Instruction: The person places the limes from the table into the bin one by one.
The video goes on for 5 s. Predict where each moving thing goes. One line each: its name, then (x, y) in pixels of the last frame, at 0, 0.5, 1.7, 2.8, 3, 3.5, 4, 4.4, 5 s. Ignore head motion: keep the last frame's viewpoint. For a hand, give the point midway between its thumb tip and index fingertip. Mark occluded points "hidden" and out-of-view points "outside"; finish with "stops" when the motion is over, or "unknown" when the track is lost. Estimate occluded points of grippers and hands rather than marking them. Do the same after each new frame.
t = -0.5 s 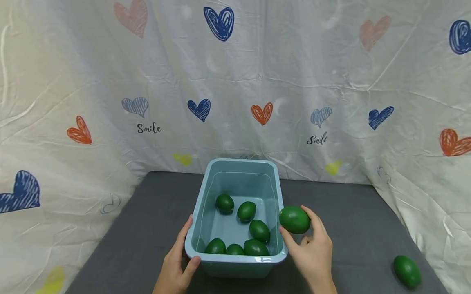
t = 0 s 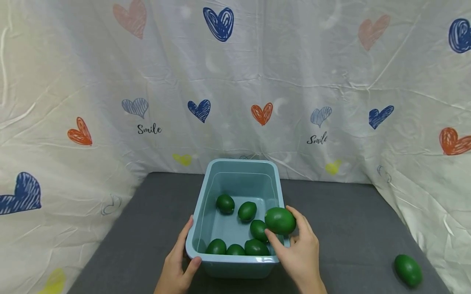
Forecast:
green lime: (280, 220) (253, 226) (241, 222) stops
right hand: (261, 216) (260, 215) (288, 223) (322, 243) (330, 244) (356, 249) (382, 254) (394, 262) (387, 268)

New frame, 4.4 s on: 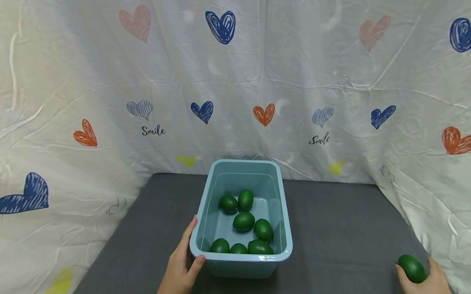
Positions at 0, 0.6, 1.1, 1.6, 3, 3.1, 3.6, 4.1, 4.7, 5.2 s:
green lime: (412, 269) (411, 269) (411, 267) (389, 248) (317, 215) (315, 214) (305, 208) (292, 207) (278, 210) (238, 233)
right hand: (398, 262) (391, 268) (392, 264) (368, 243) (298, 211) (296, 210) (286, 204) (272, 203) (260, 206) unknown

